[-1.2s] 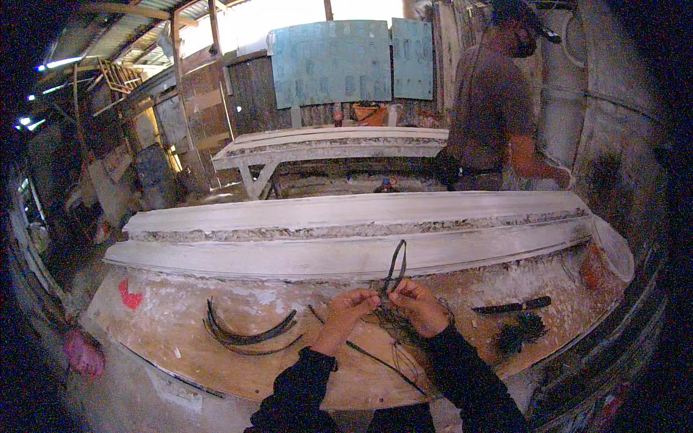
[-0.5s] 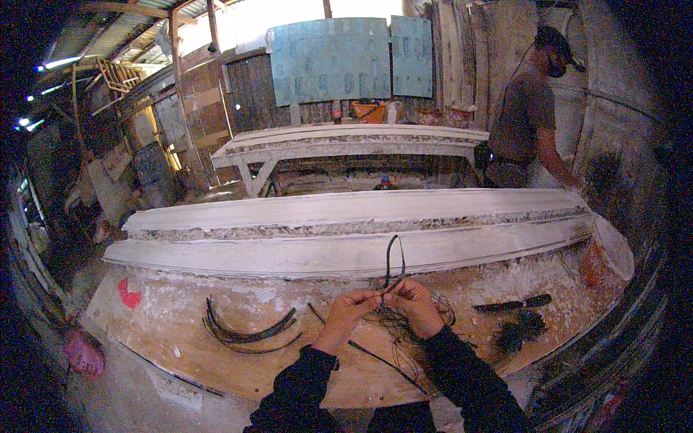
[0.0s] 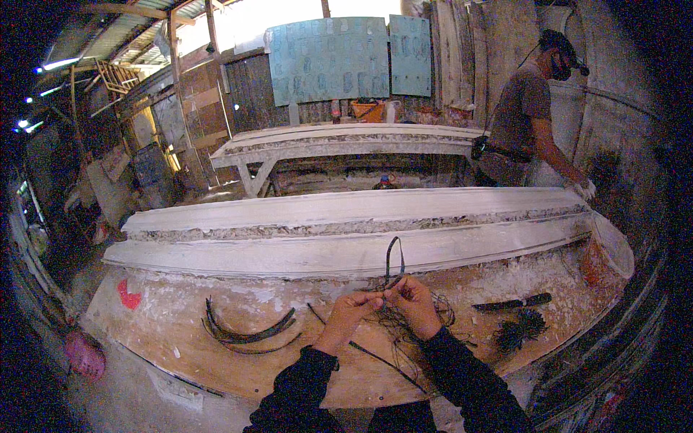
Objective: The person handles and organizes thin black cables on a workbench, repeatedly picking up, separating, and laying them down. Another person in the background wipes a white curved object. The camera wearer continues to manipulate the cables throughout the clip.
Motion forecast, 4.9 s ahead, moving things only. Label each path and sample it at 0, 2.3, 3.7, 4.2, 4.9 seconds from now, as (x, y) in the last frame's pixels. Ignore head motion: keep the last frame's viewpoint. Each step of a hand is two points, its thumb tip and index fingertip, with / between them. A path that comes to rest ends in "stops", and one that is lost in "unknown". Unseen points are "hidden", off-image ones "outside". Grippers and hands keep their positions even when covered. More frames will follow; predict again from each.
thin black cable strip: (393, 267) (397, 267) (363, 273) (355, 275) (342, 275)
left hand: (383, 302)/(386, 295) (373, 301)/(373, 298) (365, 299)/(367, 297) stops
right hand: (385, 293)/(394, 296) (425, 269)/(415, 263) (374, 312)/(376, 304) (380, 304)/(381, 298) (378, 300)/(376, 294)

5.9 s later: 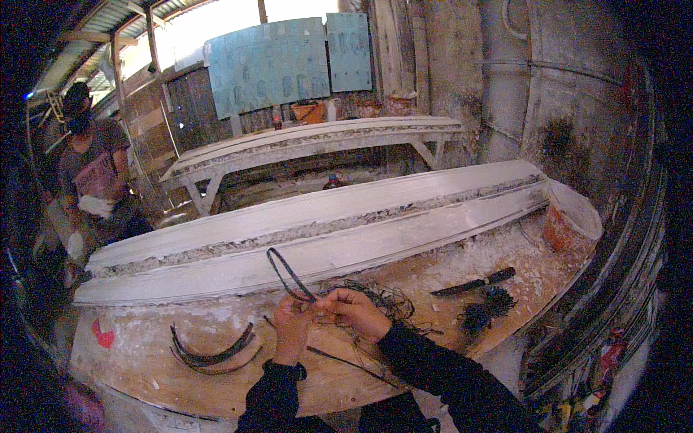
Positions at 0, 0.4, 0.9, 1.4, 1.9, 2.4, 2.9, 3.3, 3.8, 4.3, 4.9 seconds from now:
thin black cable strip: (292, 277) (302, 278) (317, 275) (323, 282) (335, 277) (339, 279) (332, 296) (334, 302) stops
left hand: (320, 303)/(311, 302) (326, 305)/(315, 305) (324, 302)/(321, 303) (324, 303)/(321, 296) (324, 306)/(319, 291) (325, 306)/(321, 292) (331, 306)/(329, 295) (331, 307)/(330, 301) (331, 306)/(326, 300) (327, 302)/(319, 295) (327, 304)/(320, 292)
right hand: (326, 304)/(324, 308) (331, 301)/(331, 302) (332, 302)/(334, 302) (333, 308)/(335, 307) (330, 314)/(329, 310) (334, 308)/(336, 304) stops

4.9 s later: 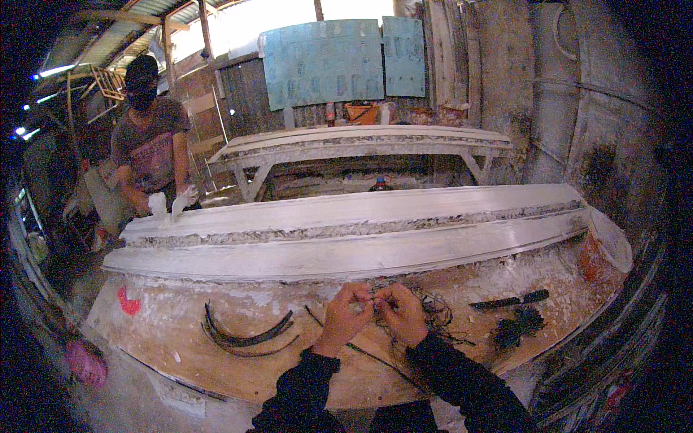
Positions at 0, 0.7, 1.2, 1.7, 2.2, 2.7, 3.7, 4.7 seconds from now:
thin black cable strip: (376, 303) (384, 314) (378, 302) (373, 301) (373, 301) (373, 299) (378, 302) (385, 286)

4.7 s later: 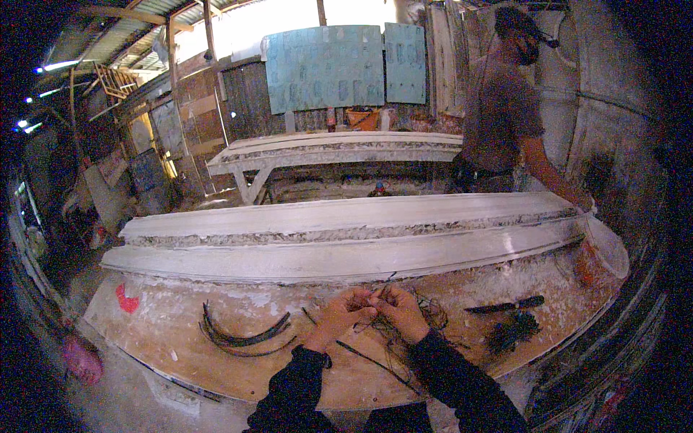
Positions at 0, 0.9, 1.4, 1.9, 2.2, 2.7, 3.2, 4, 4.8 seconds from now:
thin black cable strip: (382, 289) (357, 287) (389, 302) (348, 297) (342, 307) (360, 309) (388, 304) (341, 312) (372, 300)
left hand: (371, 308)/(369, 296) (339, 287)/(338, 291) (374, 327)/(367, 327) (329, 283)/(323, 287) (328, 282)/(325, 288) (352, 293)/(351, 295) (375, 333)/(369, 332) (333, 283)/(326, 287) (366, 305)/(362, 305)
right hand: (372, 300)/(374, 302) (382, 301)/(379, 292) (392, 288)/(397, 277) (370, 311)/(369, 307) (362, 329)/(356, 326) (369, 315)/(374, 313) (390, 292)/(393, 291) (360, 338)/(356, 332) (377, 301)/(384, 301)

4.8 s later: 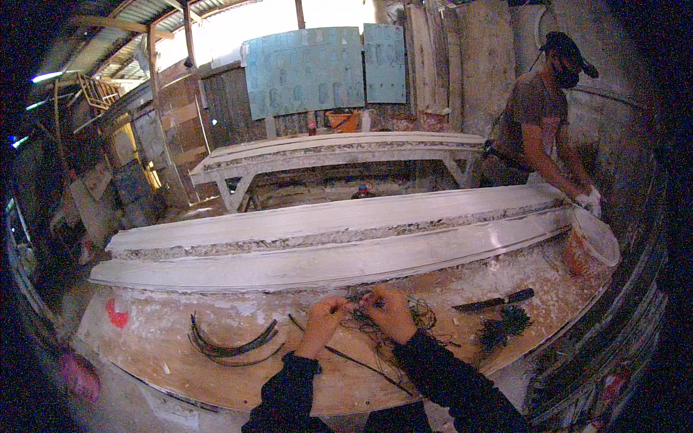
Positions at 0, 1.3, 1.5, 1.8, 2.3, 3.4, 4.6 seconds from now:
thin black cable strip: (358, 303) (338, 309) (350, 306) (366, 301) (317, 310) (368, 318) (354, 303)
left hand: (353, 309)/(348, 309) (331, 301)/(332, 304) (348, 319)/(344, 321) (355, 330)/(349, 331) (306, 292)/(300, 295) (357, 355)/(355, 349) (342, 306)/(340, 304)
right hand: (363, 305)/(370, 304) (347, 326)/(350, 322) (362, 303)/(364, 300) (374, 286)/(372, 277) (337, 340)/(329, 331) (370, 294)/(369, 295) (360, 309)/(366, 310)

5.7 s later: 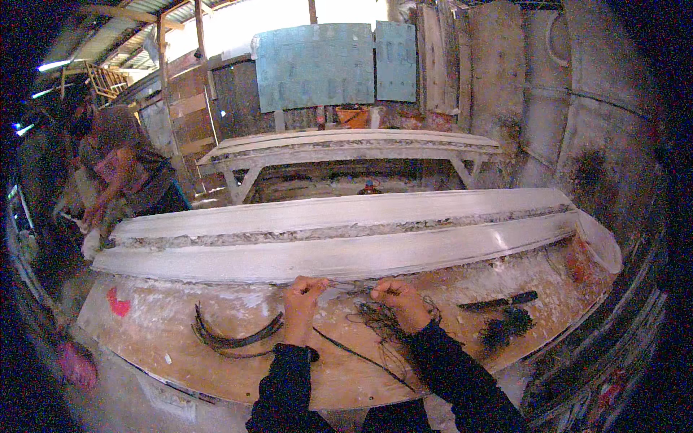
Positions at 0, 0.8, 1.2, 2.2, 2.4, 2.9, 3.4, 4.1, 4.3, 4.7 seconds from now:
thin black cable strip: (351, 287) (360, 304) (371, 296) (360, 289) (341, 291) (335, 303) (391, 285) (388, 311) (370, 304) (352, 298)
left hand: (326, 284)/(325, 288) (341, 291)/(337, 290) (365, 308)/(361, 312) (337, 295)/(336, 297) (314, 280)/(314, 283) (313, 280)/(314, 284) (359, 309)/(360, 306) (360, 356)/(363, 352) (359, 327)/(362, 323) (336, 293)/(337, 287)
right hand: (376, 294)/(377, 297) (373, 319)/(378, 315) (378, 290)/(388, 292) (378, 287)/(380, 289) (367, 305)/(370, 306) (356, 322)/(356, 323) (419, 270)/(422, 279) (409, 271)/(410, 276) (382, 284)/(380, 290) (365, 301)/(365, 311)

